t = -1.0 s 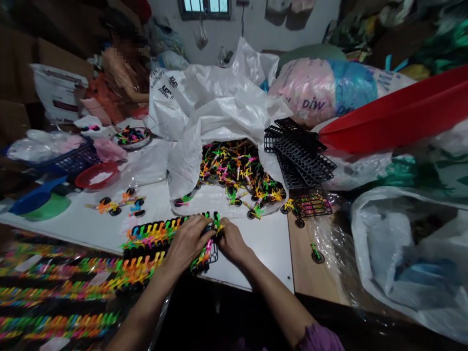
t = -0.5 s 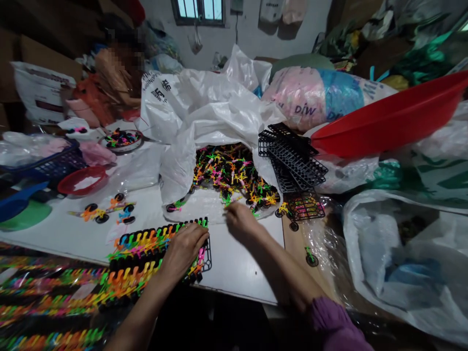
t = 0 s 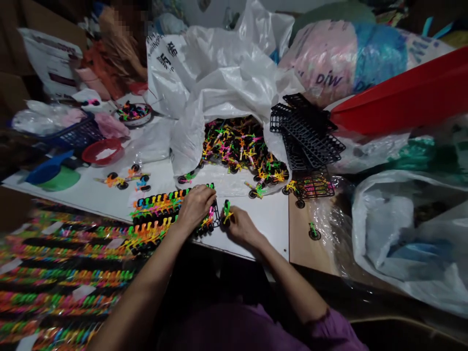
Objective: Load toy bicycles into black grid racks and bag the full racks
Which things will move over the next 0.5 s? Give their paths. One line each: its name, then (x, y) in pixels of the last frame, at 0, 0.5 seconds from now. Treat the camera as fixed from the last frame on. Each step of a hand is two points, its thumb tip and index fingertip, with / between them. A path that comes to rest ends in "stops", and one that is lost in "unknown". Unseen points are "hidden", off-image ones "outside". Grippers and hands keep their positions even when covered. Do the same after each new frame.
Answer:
left hand: (216, 194)/(216, 195) (224, 225)/(223, 215)
right hand: (228, 212)/(226, 212) (225, 224)/(218, 222)

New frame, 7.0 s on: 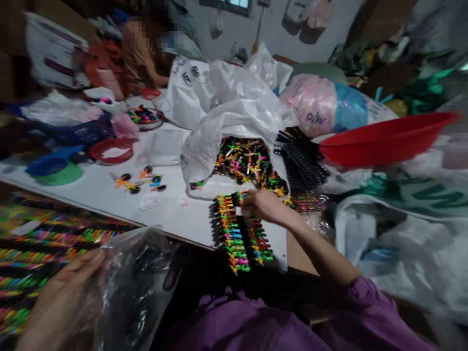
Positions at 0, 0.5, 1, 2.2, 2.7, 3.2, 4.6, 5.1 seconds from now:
clear plastic bag: hidden hidden hidden (165, 248) (179, 223) (167, 204) (78, 283) (172, 245)
small white paper label: (245, 199) (244, 223) hidden hidden hidden (242, 230) stops
right hand: (245, 207)/(245, 210) (244, 233)/(245, 232) (240, 217)/(236, 211) (142, 197)/(168, 216) (174, 125)/(195, 156) unknown

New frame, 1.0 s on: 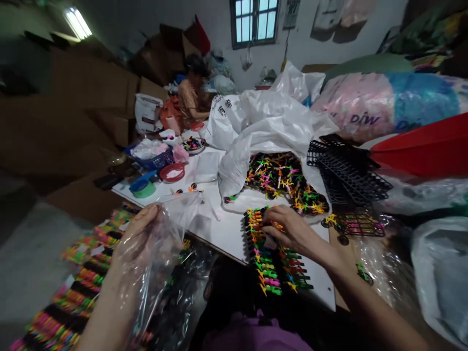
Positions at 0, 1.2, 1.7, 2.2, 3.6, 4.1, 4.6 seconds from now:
clear plastic bag: hidden (199, 249) (210, 230) (203, 214) (148, 264) (204, 248) (214, 212)
right hand: (261, 230)/(259, 224) (185, 207)/(202, 224) (205, 155)/(220, 176) unknown

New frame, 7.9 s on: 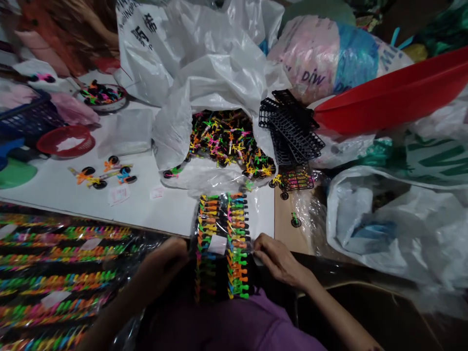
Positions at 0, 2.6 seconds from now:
black grid rack filled with toy bicycles: (222, 248) outside
clear plastic bag: (222, 229) outside
left hand: (185, 257)/(185, 265) outside
right hand: (259, 254)/(258, 256) (116, 235)/(114, 230)

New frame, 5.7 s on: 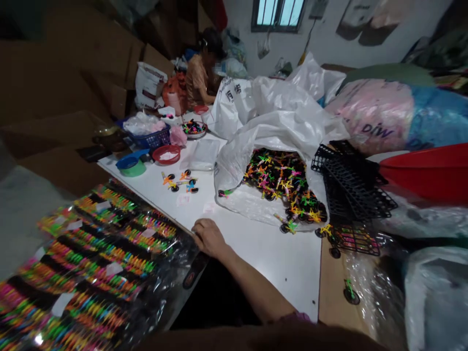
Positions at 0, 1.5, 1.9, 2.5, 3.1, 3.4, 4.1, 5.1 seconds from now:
black grid rack: hidden (362, 189) (359, 177) (352, 187) (252, 251) (254, 250) (249, 250) (260, 249)

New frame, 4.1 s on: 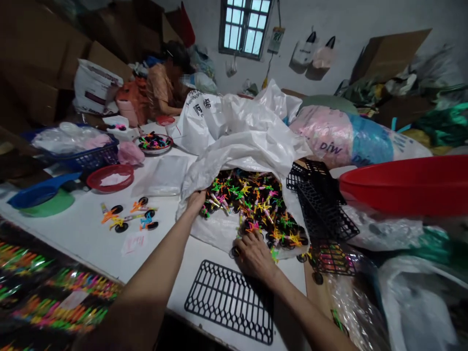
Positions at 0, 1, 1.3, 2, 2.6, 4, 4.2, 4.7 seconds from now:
black grid rack: (230, 300) (243, 296) (239, 293) (249, 297) (234, 305) (235, 289) (235, 280) (236, 282)
orange toy bicycle: hidden (239, 251) (224, 254) (212, 285) (196, 283) (195, 272) (197, 263) (195, 264)
green and pink toy bicycle: (203, 233) (203, 233) (203, 233) (203, 233) (207, 244) (229, 315) (210, 302) (194, 318)
right hand: (238, 253)/(237, 246) (243, 255)/(240, 247) (230, 270)/(233, 263) (207, 285)/(205, 283) (214, 234)/(211, 234) (213, 311)/(214, 306) (202, 307)/(200, 304) (207, 305)/(202, 301)

